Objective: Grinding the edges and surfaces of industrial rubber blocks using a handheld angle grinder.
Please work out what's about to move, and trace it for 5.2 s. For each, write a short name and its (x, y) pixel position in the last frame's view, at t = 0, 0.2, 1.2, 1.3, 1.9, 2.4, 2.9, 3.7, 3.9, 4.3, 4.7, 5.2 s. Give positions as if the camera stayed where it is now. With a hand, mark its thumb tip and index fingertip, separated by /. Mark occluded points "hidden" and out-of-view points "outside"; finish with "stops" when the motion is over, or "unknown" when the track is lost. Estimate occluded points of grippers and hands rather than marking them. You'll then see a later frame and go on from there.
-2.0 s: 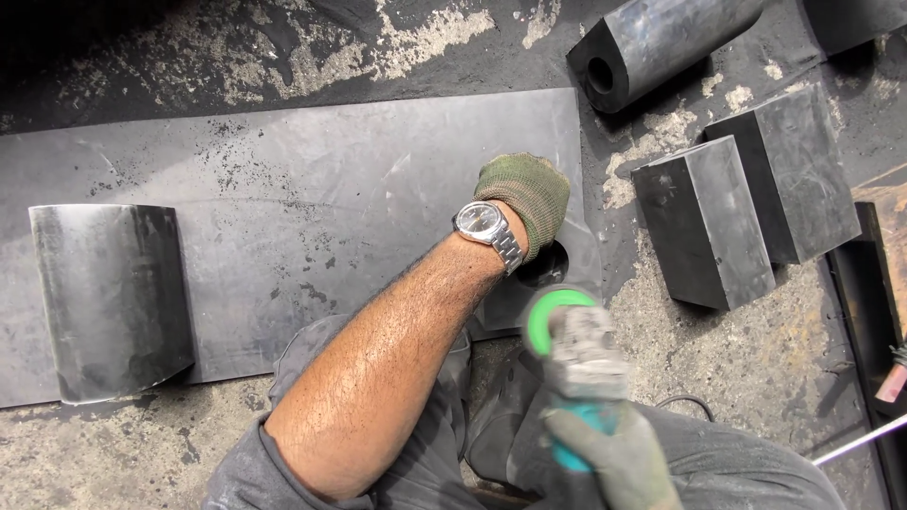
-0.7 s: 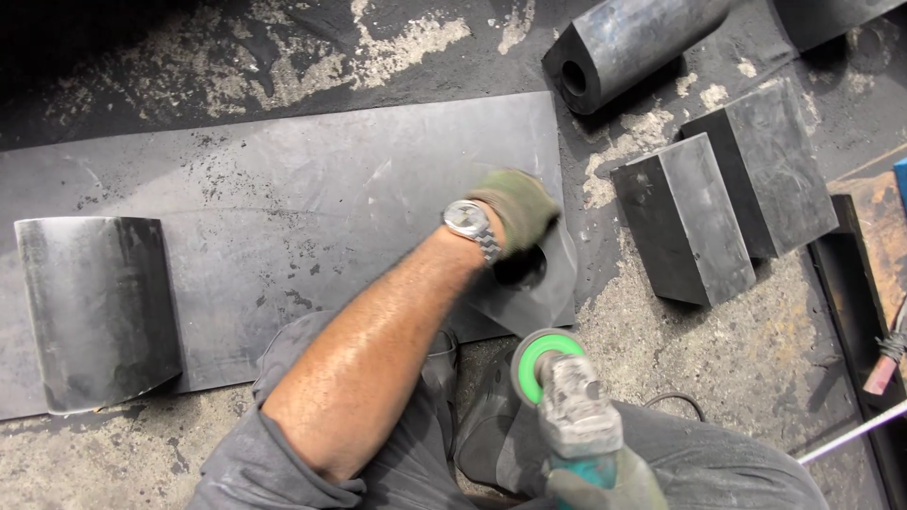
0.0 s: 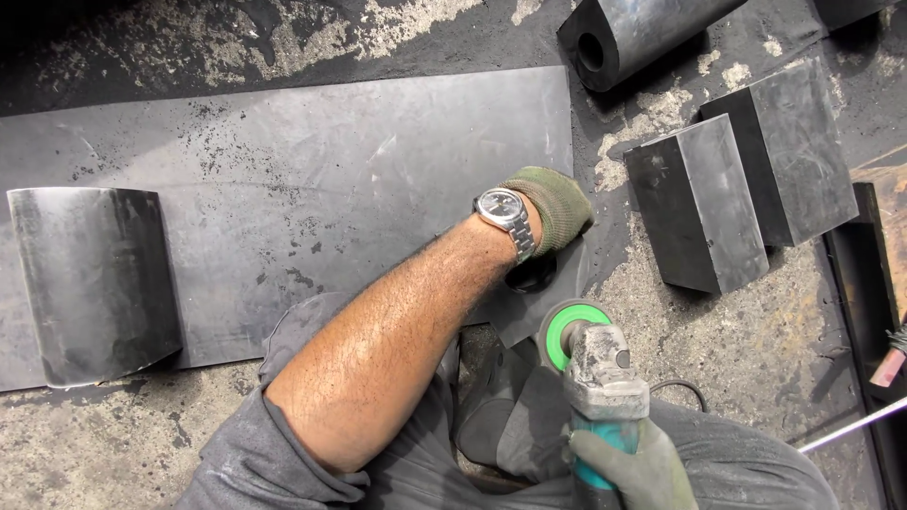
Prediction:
teal angle grinder with green disc: (607, 394) (560, 424) (547, 403) (583, 386) (622, 367) (646, 369) (556, 417) (542, 400) (606, 366) (545, 392) (514, 372) (527, 365)
black D-shaped rubber block with hole: (531, 278) (532, 277) (530, 275) (529, 276) (530, 277) (524, 274) (519, 276) (520, 267) (523, 267) (523, 267) (531, 260) (537, 260)
left hand: (554, 231)/(559, 225) (550, 221)/(553, 214) (535, 221)/(536, 206) (536, 219)/(538, 205) (533, 223)/(535, 206) (527, 225)/(524, 217) (564, 235)/(564, 231) (526, 204)/(530, 197) (528, 205)/(532, 198) (529, 204)/(532, 195) stops
right hand: (580, 456)/(587, 428) (545, 473)/(554, 416) (531, 450)/(539, 408) (558, 436)/(564, 406) (591, 416)/(597, 394) (617, 416)/(611, 394) (532, 470)/(534, 412) (524, 448)/(531, 404) (575, 416)/(580, 398) (516, 441)/(535, 396) (490, 425)/(509, 380) (501, 416)/(517, 374)

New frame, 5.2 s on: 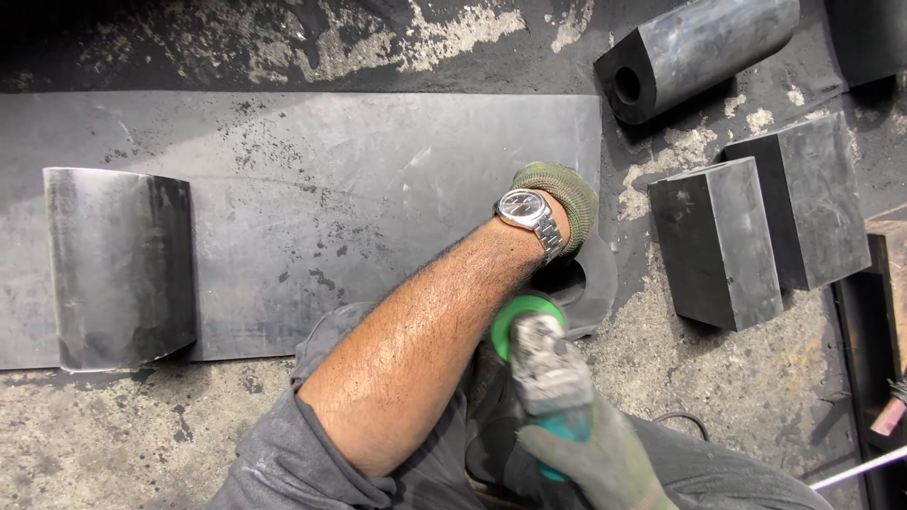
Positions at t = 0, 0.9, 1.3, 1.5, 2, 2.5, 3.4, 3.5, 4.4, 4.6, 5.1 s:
teal angle grinder with green disc: (553, 384) (632, 373) (613, 398) (578, 422) (561, 428) (600, 416) (635, 404) (653, 404) (584, 433) (588, 437) (618, 426)
black D-shaped rubber block with hole: (564, 280) (549, 280) (549, 284) (548, 285) (546, 283) (548, 283) (544, 280) (542, 276) (551, 291) stops
left hand: (564, 223)/(567, 215) (556, 229)/(557, 217) (547, 227)/(547, 217) (545, 228)/(545, 219) (539, 232)/(539, 221) (541, 230)/(542, 219) (543, 220)/(552, 210) (555, 220)/(566, 214) (569, 231)/(569, 226) stops
right hand: (527, 434)/(540, 393) (603, 421)/(601, 406) (581, 446)/(591, 419) (552, 473)/(564, 420) (546, 485)/(552, 432) (569, 466)/(577, 430) (601, 451)/(600, 424) (627, 449)/(621, 423) (561, 488)/(567, 443) (566, 494)/(575, 440) (595, 468)/(605, 440)

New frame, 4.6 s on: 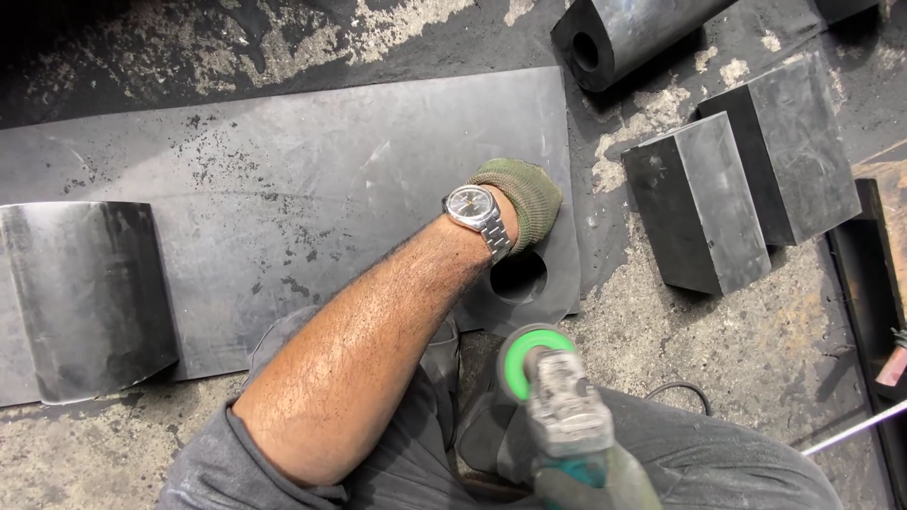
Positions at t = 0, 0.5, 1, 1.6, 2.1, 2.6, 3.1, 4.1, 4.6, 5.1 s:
teal angle grinder with green disc: (570, 421) (600, 408) (564, 417) (528, 416) (548, 406) (544, 420) (552, 431) (578, 408) (569, 415) (558, 423)
left hand: (529, 212)/(532, 208) (532, 212)/(532, 206) (530, 208)/(534, 203) (534, 210)/(537, 203) (531, 221)/(534, 211) (550, 230)/(549, 231) (555, 239)/(553, 236) (494, 228)/(496, 224) (519, 234)/(524, 228) (526, 230)/(554, 218)
right hand: (550, 480)/(557, 425) (577, 452)/(589, 422) (536, 479)/(540, 423) (510, 473)/(519, 405) (530, 455)/(545, 407) (541, 443)/(562, 414) (562, 458)/(574, 430) (565, 467)/(565, 418) unknown

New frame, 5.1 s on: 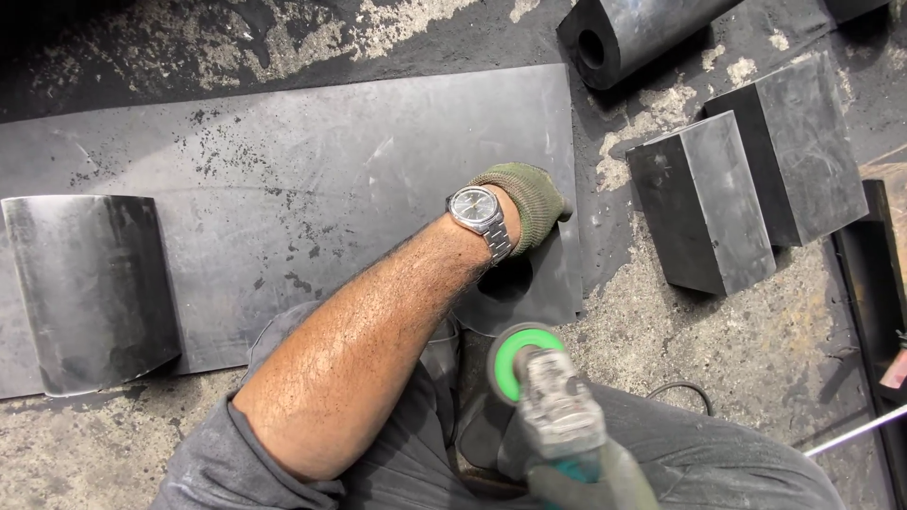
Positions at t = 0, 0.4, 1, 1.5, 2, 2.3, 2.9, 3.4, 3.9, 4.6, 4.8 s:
teal angle grinder with green disc: (561, 418) (535, 422) (553, 410) (579, 389) (594, 371) (559, 396) (530, 394) (534, 394) (514, 368) (549, 405) (624, 386)
black D-shaped rubber block with hole: (514, 276) (511, 275) (513, 269) (512, 269) (513, 270) (513, 272) (517, 265) (514, 262) (521, 258) (509, 261) (508, 260)
left hand: (530, 221)/(559, 210) (526, 218)/(550, 210) (529, 215)/(560, 204) (534, 209)/(564, 195) (534, 206)/(566, 196) (540, 206)/(564, 197) (536, 200)/(567, 190) (534, 198)/(563, 187) (536, 199)/(563, 188) (528, 198)/(563, 190) (524, 193)/(557, 187)
right hand: (535, 499)/(545, 449) (518, 472)/(530, 421) (534, 465)/(545, 426) (549, 439)/(555, 414) (559, 420)/(564, 396) (534, 444)/(544, 408) (502, 442)/(523, 394) (505, 448)/(530, 398) (487, 416)/(514, 383) (525, 461)/(534, 409) (593, 436)/(590, 412)

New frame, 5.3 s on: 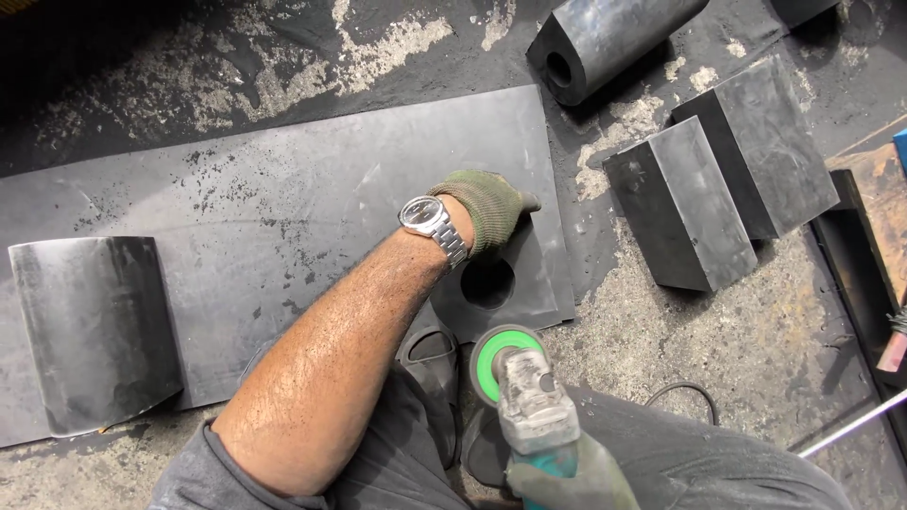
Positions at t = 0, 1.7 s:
teal angle grinder with green disc: (539, 419) (699, 434)
left hand: (504, 215)/(533, 204) (507, 233)/(505, 205)
right hand: (521, 469)/(525, 436) (679, 473)/(670, 433)

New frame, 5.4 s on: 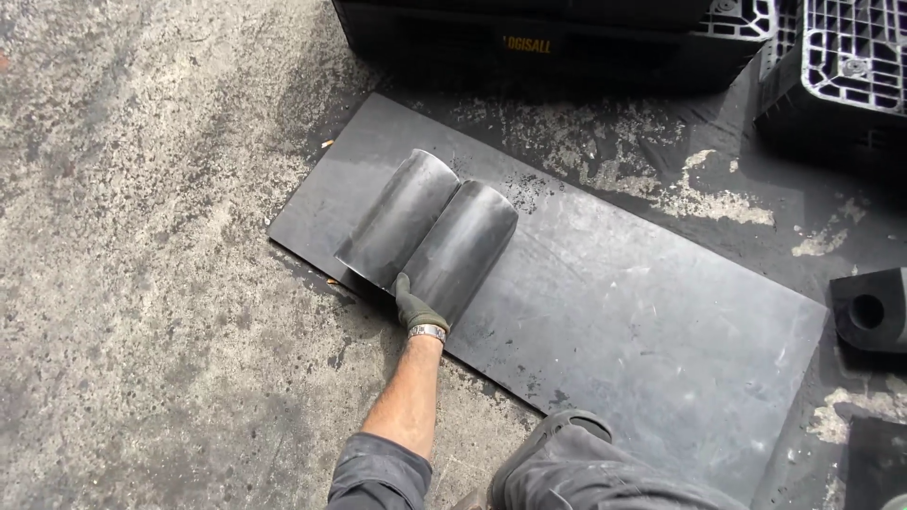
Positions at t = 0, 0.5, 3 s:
black D-shaped rubber block with hole: (458, 251) (560, 225) (560, 225)
black D-shaped rubber block with hole: (876, 470) (876, 470) (810, 374)
left hand: (399, 273)/(414, 274) (611, 278)/(625, 272) outside/(883, 367)
right hand: (889, 474)/(845, 454) outside outside

